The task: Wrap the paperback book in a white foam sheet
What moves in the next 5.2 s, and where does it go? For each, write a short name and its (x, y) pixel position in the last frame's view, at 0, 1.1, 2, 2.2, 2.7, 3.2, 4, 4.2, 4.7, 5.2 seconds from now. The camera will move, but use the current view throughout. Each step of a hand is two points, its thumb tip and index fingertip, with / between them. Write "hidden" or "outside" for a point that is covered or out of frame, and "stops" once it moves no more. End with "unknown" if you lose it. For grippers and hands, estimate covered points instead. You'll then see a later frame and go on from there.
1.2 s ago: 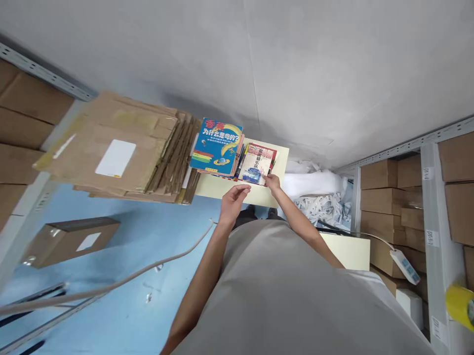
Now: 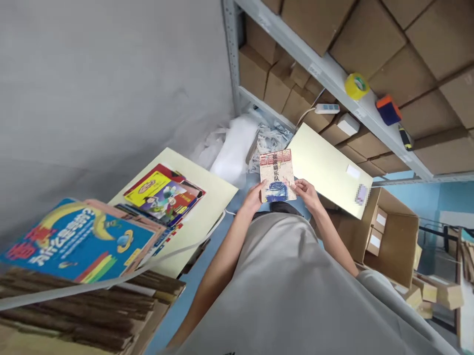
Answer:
paperback book with a red, cream and blue cover: (277, 177) (349, 160) (357, 163) (356, 158) (357, 165) (357, 162) (355, 165) (352, 160) (356, 165) (355, 165)
left hand: (269, 179)/(270, 180) (346, 161)/(340, 162) (356, 160)/(344, 161) (359, 161)/(348, 159) (349, 160)/(340, 154) (361, 162)/(347, 162) (356, 162)/(345, 164) (356, 162)/(345, 161) (349, 157)/(341, 158) (355, 164)/(343, 164)
right hand: (291, 185)/(293, 185) (354, 167)/(349, 166) (366, 165)/(355, 168) (362, 164)/(356, 162) (372, 167)/(358, 167) (367, 169)/(358, 165) (364, 167)/(352, 167) (362, 166)/(353, 163) (371, 166)/(357, 167) (367, 168)/(355, 166)

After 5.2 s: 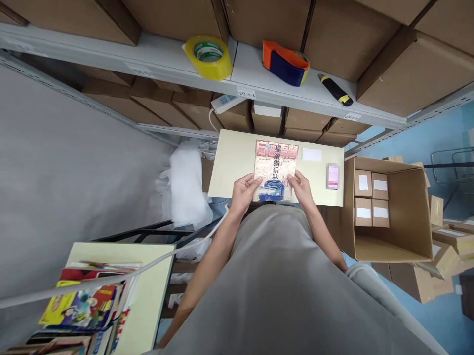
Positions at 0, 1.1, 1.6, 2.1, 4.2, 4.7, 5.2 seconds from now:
paperback book with a red, cream and blue cover: (275, 172) (270, 171) (276, 176) (275, 174) (283, 164) (273, 172) (262, 167)
left hand: (265, 176)/(263, 174) (264, 174)/(262, 172) (268, 177)/(263, 173) (263, 180)/(259, 176) (289, 187)/(296, 169) (265, 166)/(267, 173) (271, 171)/(271, 171)
right hand: (288, 173)/(285, 167) (283, 174)/(285, 165) (286, 178)/(282, 177) (285, 180)/(281, 175) (272, 172)/(263, 167) (277, 170)/(279, 174) (256, 185)/(258, 183)

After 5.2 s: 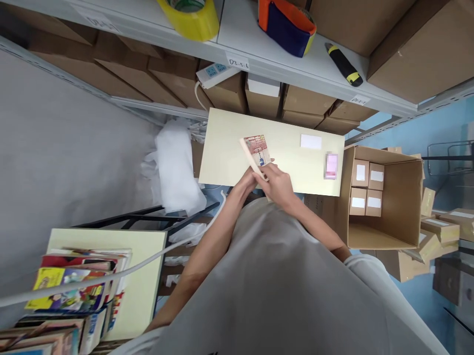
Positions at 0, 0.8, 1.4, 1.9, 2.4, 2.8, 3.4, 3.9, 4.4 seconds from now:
paperback book with a red, cream and blue cover: (256, 154) (260, 156) (234, 143) (224, 134) stops
white foam sheet: (176, 171) (176, 171) (176, 171) (176, 171) (176, 171) (176, 171) (176, 171) (176, 160) (164, 158)
left hand: (266, 158)/(267, 158) (248, 162)/(240, 154) (223, 152)/(221, 147) (202, 153)/(201, 147) (167, 189)/(161, 194) (166, 190)/(159, 193) (163, 192)/(163, 192) (162, 193)/(162, 192) (154, 188)/(154, 187)
right hand: (250, 174)/(252, 171) (274, 160)/(274, 159) (240, 142)/(246, 149) (231, 137)/(238, 137) (154, 172)/(157, 174) (162, 189)/(164, 192) (160, 190)/(162, 194) (162, 190)/(164, 193) (158, 190)/(161, 192)

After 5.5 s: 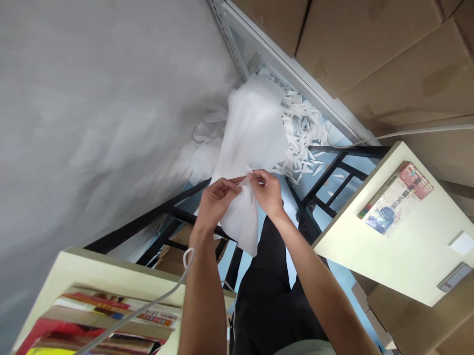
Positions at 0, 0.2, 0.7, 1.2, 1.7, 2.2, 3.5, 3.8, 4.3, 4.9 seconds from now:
paperback book with a red, cream and blue cover: (396, 198) (396, 198) (396, 198) (396, 198) (396, 198) (396, 198) (396, 198) (396, 198) (396, 198) (466, 207)
white foam sheet: (244, 177) (239, 182) (276, 252) (389, 254) (395, 232) (416, 239) (401, 241) (404, 244) stops
left hand: (244, 188)/(235, 192) (236, 191)/(225, 197) (276, 219)/(265, 222) (414, 236)/(383, 227) (407, 244)/(399, 241) (431, 250)/(417, 243) (391, 236)/(386, 233) (394, 241)/(398, 231) (374, 212)/(370, 194) (444, 228)/(425, 228)
right hand: (246, 171)/(246, 177) (244, 178)/(246, 183) (307, 244)/(282, 215) (424, 248)/(410, 255) (420, 248)/(423, 242) (412, 255)/(407, 243) (445, 266)/(446, 260) (400, 250)/(416, 238) (378, 242)/(389, 226) (360, 231)/(365, 214)

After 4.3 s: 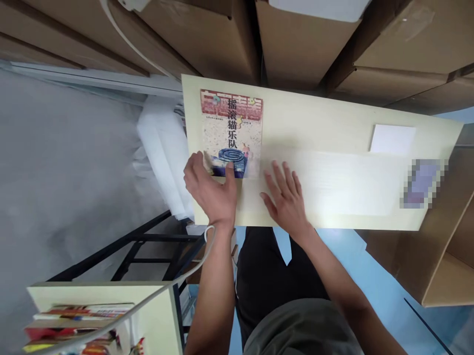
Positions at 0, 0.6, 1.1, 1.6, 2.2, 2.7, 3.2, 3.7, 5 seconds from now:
paperback book with a red, cream and blue cover: (232, 134) (193, 106) (300, 181) (289, 181) (290, 179) (289, 179) (287, 180) (299, 180) (333, 179)
white foam sheet: (318, 182) (318, 182) (318, 182) (318, 182) (327, 183) (334, 183) (332, 181) (341, 184) (340, 180)
left hand: (231, 166)/(205, 150) (188, 150)/(175, 163) (279, 198)/(274, 202) (265, 192)/(253, 186) (246, 189)/(243, 191) (282, 189)/(282, 190) (279, 189)/(264, 185) (303, 199)/(290, 198) (319, 189)/(311, 177)
right hand: (264, 194)/(261, 172) (253, 191)/(251, 171) (316, 184)/(314, 178) (304, 184)/(306, 176) (308, 182)/(312, 167) (306, 182)/(311, 167) (304, 180)/(311, 166) (311, 181)/(309, 170) (358, 182)/(354, 183)

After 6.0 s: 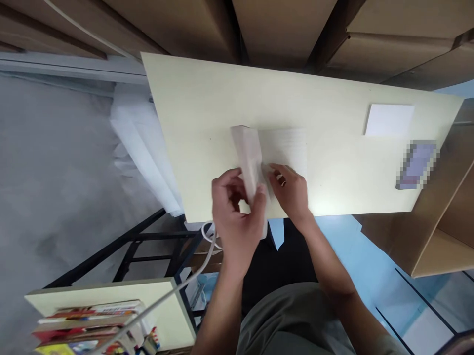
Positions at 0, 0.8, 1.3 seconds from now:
paperback book with a red, cream and blue cover: (251, 168) (284, 162) (213, 132)
white foam sheet: (265, 164) (284, 163) (214, 133)
left hand: (260, 186)/(242, 170) (268, 172)/(261, 167) (204, 148)/(176, 127)
right hand: (268, 170)/(265, 169) (309, 171)/(306, 162) (246, 150)/(246, 138)

